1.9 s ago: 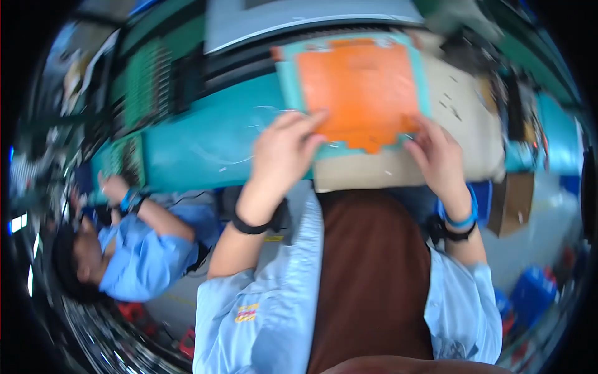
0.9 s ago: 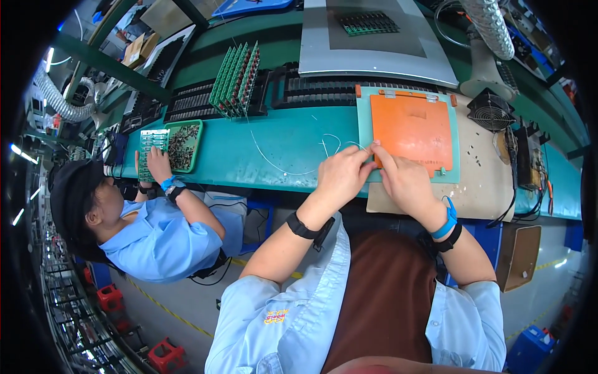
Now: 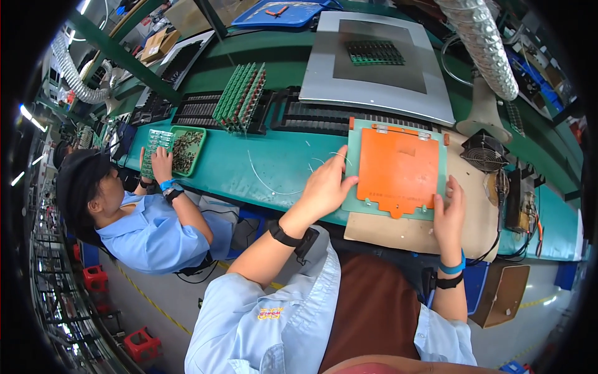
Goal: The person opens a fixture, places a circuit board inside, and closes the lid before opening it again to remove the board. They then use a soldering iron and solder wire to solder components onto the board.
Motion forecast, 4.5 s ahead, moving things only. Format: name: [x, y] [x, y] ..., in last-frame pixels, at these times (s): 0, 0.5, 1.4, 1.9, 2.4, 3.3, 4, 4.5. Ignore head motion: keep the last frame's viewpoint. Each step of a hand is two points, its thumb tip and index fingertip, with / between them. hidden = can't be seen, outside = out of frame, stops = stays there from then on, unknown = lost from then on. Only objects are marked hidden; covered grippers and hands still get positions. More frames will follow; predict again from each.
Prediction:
green fixture with orange hinged lid: [396, 170] [411, 177] [418, 188] [402, 175] [410, 174] stops
thin silver solder wire: [313, 166] [337, 162] [328, 170] [340, 160] [334, 172] [415, 207] [391, 202] [393, 196]
left hand: [353, 180]/[348, 145] [373, 188]/[365, 147] [365, 199]/[367, 163] [357, 186]/[356, 160] [370, 205]/[370, 162] [403, 236]/[407, 174] [404, 211]/[407, 208] [406, 208]/[409, 204]
right hand: [441, 196]/[451, 178] [441, 202]/[454, 182] [465, 214]/[453, 189] [438, 191]/[442, 173] [441, 196]/[450, 177] [444, 229]/[442, 235] [425, 221]/[424, 224] [423, 224]/[422, 225]

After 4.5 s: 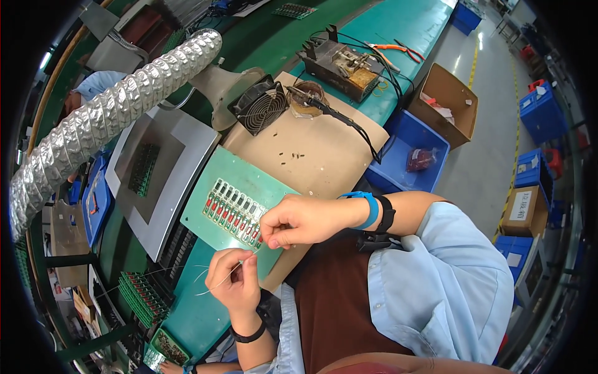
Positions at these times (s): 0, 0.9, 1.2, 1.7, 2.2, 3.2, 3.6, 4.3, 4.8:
thin silver solder wire: [229, 271] [195, 284] [191, 278] [165, 283] [158, 273] [160, 238] [163, 235] [168, 234] [168, 233]
black-handled soldering iron: [329, 110] [321, 112] [351, 102] [334, 131] [346, 134] [227, 209] stops
left hand: [252, 254]/[247, 253] [210, 265]/[210, 265] [200, 263]/[199, 263] [174, 269]/[172, 267] [164, 262]/[162, 259] [174, 227]/[169, 223] [176, 225]/[172, 221] stops
right hand: [271, 250]/[275, 247] [343, 116]/[329, 113] [375, 114]/[359, 101] [370, 145]/[355, 122] [346, 137]/[354, 115] [253, 227]/[240, 205] stops

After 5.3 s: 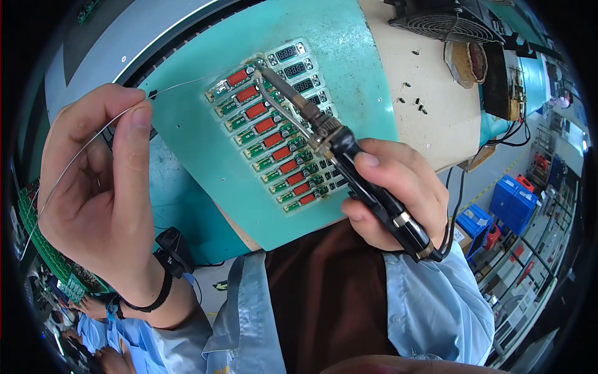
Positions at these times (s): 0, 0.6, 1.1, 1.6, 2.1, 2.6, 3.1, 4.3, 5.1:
thin silver solder wire: [98, 134] [106, 152] [114, 146] [116, 147] [126, 158] [129, 159] [131, 157] [146, 168] [142, 178]
black-handled soldering iron: [351, 159] [351, 166] [352, 166] [354, 168] [361, 182] [356, 181] [357, 182] [361, 194] [371, 203]
left hand: [126, 113]/[122, 90] [131, 134]/[128, 114] [138, 128]/[138, 109] [141, 129]/[138, 109] [149, 142]/[146, 125] [152, 140]/[152, 122] [155, 138]/[153, 121] [170, 150]/[170, 136] [161, 159]/[160, 141]
right hand: [339, 208]/[358, 155] [340, 209]/[358, 159] [341, 210]/[359, 160] [343, 216]/[364, 165] [350, 220]/[369, 180] [347, 221]/[362, 179] [349, 223]/[364, 181] [348, 231]/[364, 193] [356, 239]/[375, 207]

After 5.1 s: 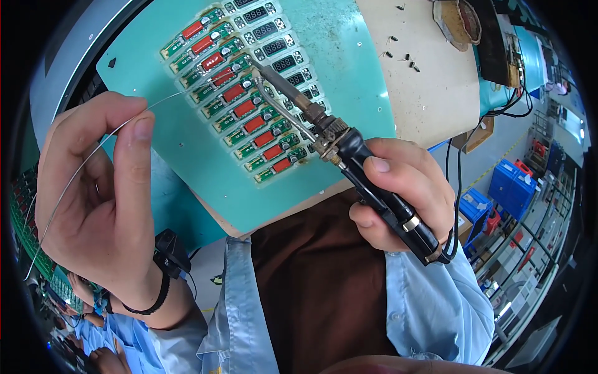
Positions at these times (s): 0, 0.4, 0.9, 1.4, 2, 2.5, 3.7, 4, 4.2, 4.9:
thin silver solder wire: [101, 144] [111, 144] [110, 142] [96, 146] [118, 150] [123, 145] [140, 158] [146, 156] [141, 151] [147, 173]
black-handled soldering iron: [358, 161] [353, 164] [350, 164] [363, 170] [356, 176] [357, 178] [363, 187] [363, 189] [365, 188] [368, 200]
left hand: [120, 123]/[119, 104] [137, 122]/[134, 104] [146, 117]/[144, 97] [122, 125]/[116, 104] [154, 126]/[152, 107] [160, 122]/[160, 102] [180, 135]/[177, 121] [187, 131]/[186, 120] [182, 127]/[180, 113] [190, 143]/[188, 131]
right hand: [345, 209]/[363, 162] [345, 211]/[361, 162] [343, 212]/[360, 161] [349, 222]/[370, 172] [351, 217]/[367, 174] [348, 215]/[362, 177] [358, 223]/[372, 185] [354, 225]/[367, 190] [355, 226]/[368, 189] [358, 233]/[374, 202]

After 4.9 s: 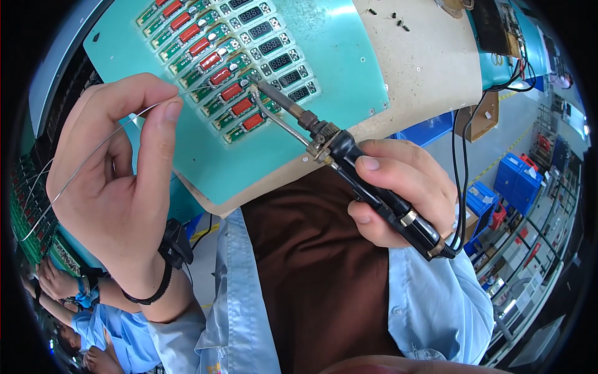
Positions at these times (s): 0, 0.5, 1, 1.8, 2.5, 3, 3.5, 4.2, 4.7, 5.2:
thin silver solder wire: [117, 130] [131, 124] [129, 120] [125, 122] [123, 120] [121, 118] [117, 116] [120, 111] [114, 138] [110, 120]
black-handled soldering iron: [353, 161] [352, 159] [350, 159] [351, 160] [352, 159] [359, 158] [355, 162] [346, 162] [384, 163] [351, 162]
left hand: [160, 102]/[157, 88] [176, 98]/[175, 86] stops
right hand: [345, 203]/[358, 160] [344, 199]/[356, 158] [346, 201]/[357, 160] [345, 204]/[362, 160] [348, 205]/[363, 157] [352, 205]/[372, 155] [349, 205]/[368, 161] [342, 205]/[358, 161] [367, 202]/[389, 164] [343, 202]/[357, 159]

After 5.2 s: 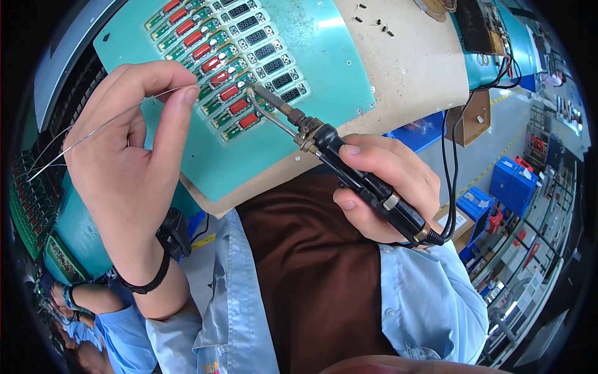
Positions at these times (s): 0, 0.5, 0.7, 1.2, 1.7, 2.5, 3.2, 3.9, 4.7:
thin silver solder wire: [126, 110] [136, 101] [133, 104] [110, 165] [139, 211] [150, 219] [125, 142] [133, 135] hidden
black-handled soldering iron: [338, 153] [344, 152] [357, 154] [453, 82] [454, 79] [354, 125] [357, 157] [349, 156] [344, 157]
left hand: [180, 88]/[178, 76] [192, 83]/[191, 73] [183, 85]/[182, 75] [165, 127]/[161, 122] [201, 165]/[195, 165] [203, 175]/[192, 173] [157, 118]/[149, 110] [167, 108]/[163, 98] unknown
right hand: [333, 192]/[343, 150] [339, 195]/[354, 147] [348, 194]/[363, 151] [443, 86]/[457, 67] [436, 81]/[452, 54] [339, 179]/[349, 140] [351, 197]/[359, 158] [346, 190]/[351, 154] [347, 188]/[348, 155]

